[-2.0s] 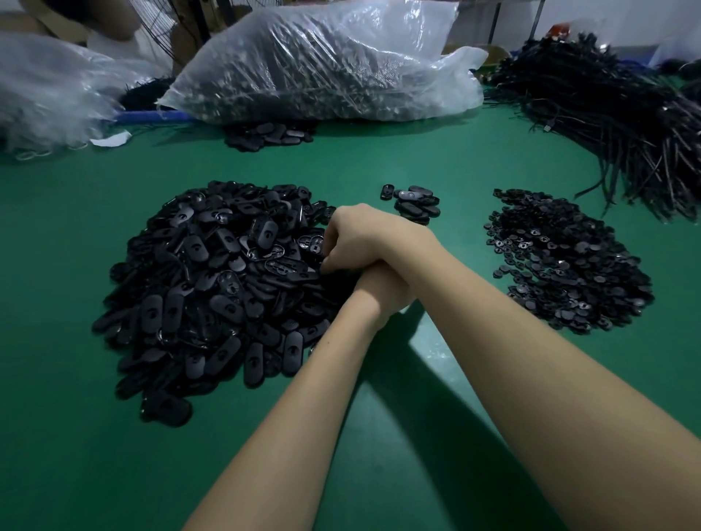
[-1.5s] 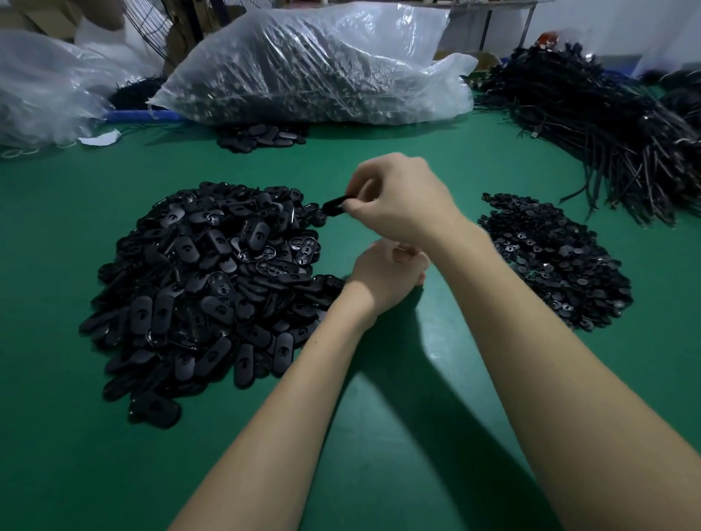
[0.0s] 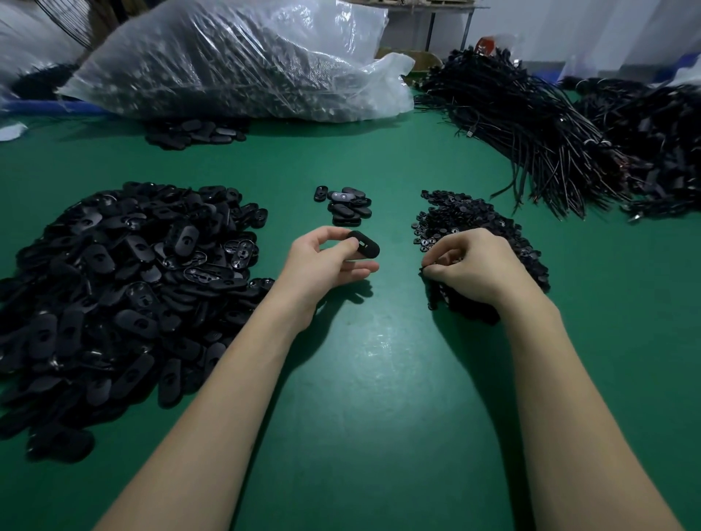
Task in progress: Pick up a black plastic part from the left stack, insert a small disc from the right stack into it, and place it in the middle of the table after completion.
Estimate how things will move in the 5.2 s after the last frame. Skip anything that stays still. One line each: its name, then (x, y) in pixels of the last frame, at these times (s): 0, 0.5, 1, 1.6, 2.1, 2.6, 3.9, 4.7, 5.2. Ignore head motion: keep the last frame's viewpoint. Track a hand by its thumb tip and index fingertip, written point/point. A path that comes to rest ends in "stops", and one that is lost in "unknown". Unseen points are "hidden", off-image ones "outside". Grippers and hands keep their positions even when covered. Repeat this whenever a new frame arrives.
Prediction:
black oval plastic part: (364, 244) (371, 239) (378, 244) (370, 233) (376, 233) (375, 233) (369, 229) stops
small black disc: (423, 269) (387, 237) (386, 229) hidden hidden hidden hidden hidden hidden
left hand: (355, 240)/(355, 236) (356, 243)/(358, 235) (378, 258)/(378, 240) (362, 228)/(370, 229) (362, 231)/(383, 231) (363, 234)/(381, 232) (370, 241)/(378, 234) (363, 241)/(370, 238) (360, 231)/(370, 229)
right hand: (424, 267)/(422, 267) (389, 240)/(393, 237) (390, 231)/(393, 230) (387, 234)/(387, 235) (387, 229)/(390, 230) (385, 231)/(387, 231) (379, 233)/(384, 232) (377, 234)/(379, 232) (376, 227)/(374, 227)

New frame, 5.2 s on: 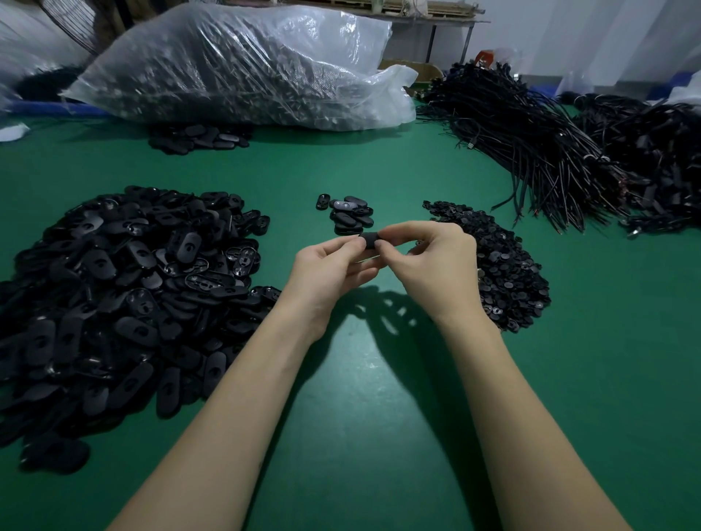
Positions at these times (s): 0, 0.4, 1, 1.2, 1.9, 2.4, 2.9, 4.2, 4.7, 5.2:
black oval plastic part: (369, 240) (377, 240) (378, 241) (376, 243) (375, 247) (367, 247) (364, 250) hidden hidden (348, 230)
left hand: (363, 241)/(373, 240) (368, 243)/(378, 238) (369, 245)/(381, 239) (367, 247)/(380, 242) (371, 252)/(380, 249) (365, 254)/(375, 252) (365, 257)/(374, 257) (353, 257)/(353, 255) (337, 266)/(352, 269) unknown
right hand: (379, 238)/(377, 238) (389, 237)/(386, 242) (389, 236)/(388, 239) (387, 238)/(388, 240) (384, 251)/(385, 250) (379, 253)/(381, 254) (375, 256)/(376, 260) (352, 228)/(349, 222) (285, 247)/(288, 245) (266, 259)/(251, 255)

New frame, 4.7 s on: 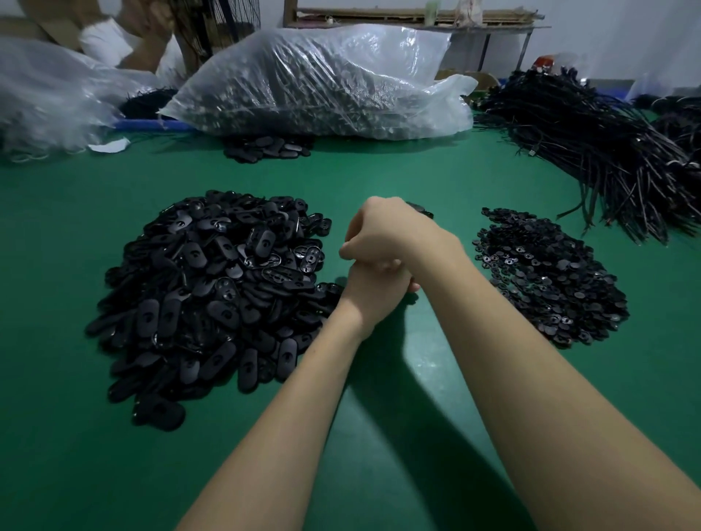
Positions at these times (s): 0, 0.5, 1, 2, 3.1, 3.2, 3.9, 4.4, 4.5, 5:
black oval plastic part: hidden hidden (389, 212) (430, 262) stops
right hand: (351, 247)/(352, 246) (331, 258)/(317, 254) (388, 220)/(393, 230) (488, 253)/(490, 257) (511, 260)/(495, 257) (500, 247)/(481, 243) (442, 261)/(444, 259) (437, 256)/(440, 255) (437, 258)/(440, 255) (432, 259)/(441, 256)

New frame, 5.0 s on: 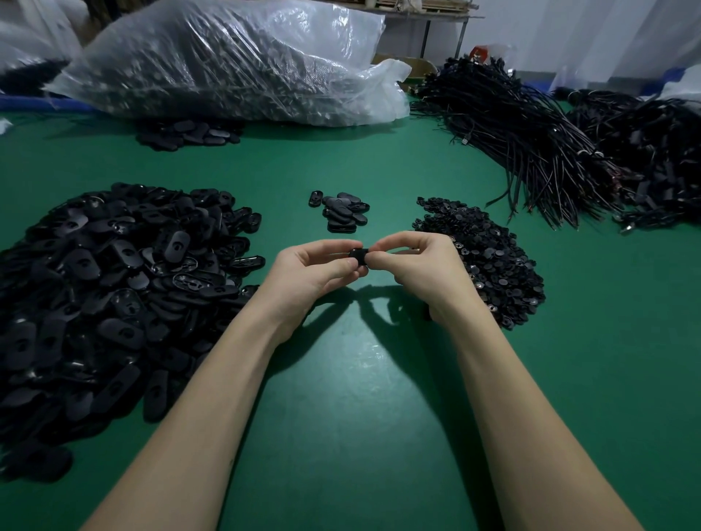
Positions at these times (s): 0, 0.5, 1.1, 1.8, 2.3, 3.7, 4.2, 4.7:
left hand: (355, 266)/(360, 249) (352, 259)/(355, 251) (356, 259)/(356, 250) (353, 267)/(355, 261) (351, 253)/(345, 250) unknown
right hand: (363, 254)/(372, 251) (371, 260)/(372, 255) (367, 257)/(372, 256) (363, 269)/(370, 266) (362, 257)/(366, 250) (211, 276)/(215, 266) (229, 263)/(217, 260) (330, 225)/(325, 221)

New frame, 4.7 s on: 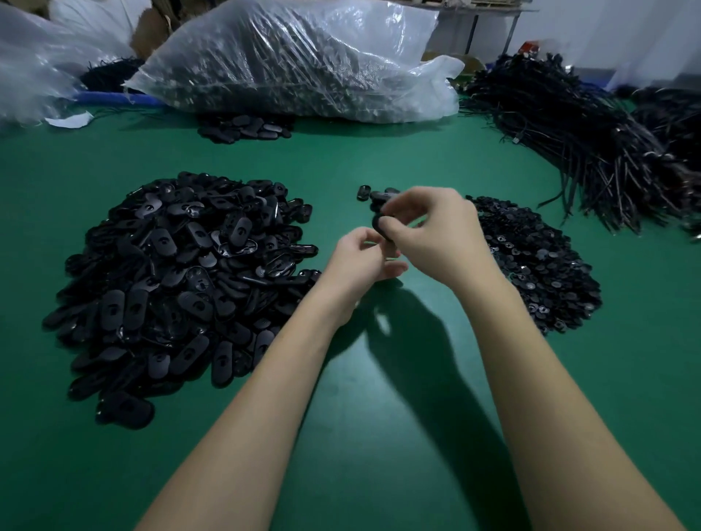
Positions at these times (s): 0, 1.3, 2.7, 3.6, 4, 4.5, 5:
black oval plastic part: (381, 226) (421, 247) (425, 239) (424, 243) (423, 248) (415, 255) (409, 254)
left hand: (386, 242)/(391, 236) (415, 256)/(409, 247) (415, 243)/(415, 233) (417, 248)/(416, 240) (415, 250)/(417, 242) (413, 260)/(421, 254) (405, 256)/(407, 249)
right hand: (385, 217)/(380, 213) (478, 244)/(468, 247) (434, 238)/(437, 241) (421, 246)/(429, 248) (429, 253)/(427, 250) (423, 263)/(427, 260) (417, 261)/(419, 258)

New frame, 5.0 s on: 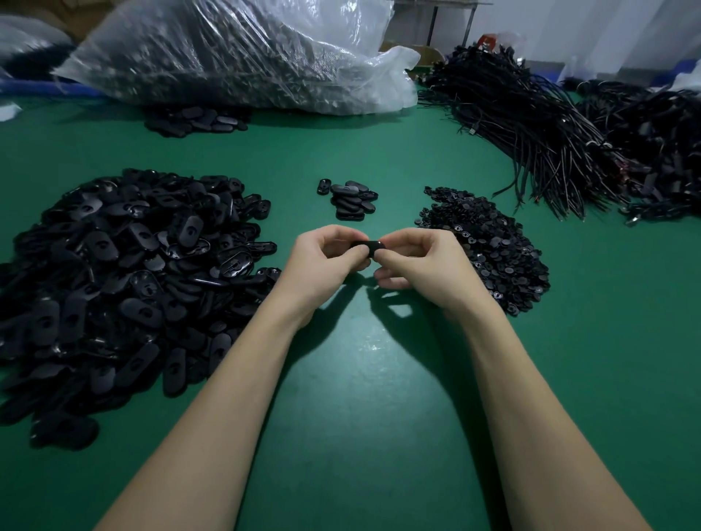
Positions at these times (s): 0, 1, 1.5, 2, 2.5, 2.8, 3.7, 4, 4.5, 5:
black oval plastic part: (368, 247) hidden hidden (356, 218) stops
black oval plastic part: hidden hidden (287, 195) (351, 229) (343, 235) (343, 236) (356, 234) (360, 236) (364, 231) (367, 236)
small black disc: hidden hidden hidden hidden hidden (434, 262) (377, 232) (375, 233) hidden hidden
right hand: (377, 254)/(378, 251) (276, 252)/(278, 245) (290, 197)/(287, 192) (382, 229)/(371, 229) (456, 264)/(439, 259) (444, 261)/(435, 255) (379, 236)/(379, 232) (378, 239)/(378, 235) (377, 232)/(379, 229) (373, 236)/(379, 236)

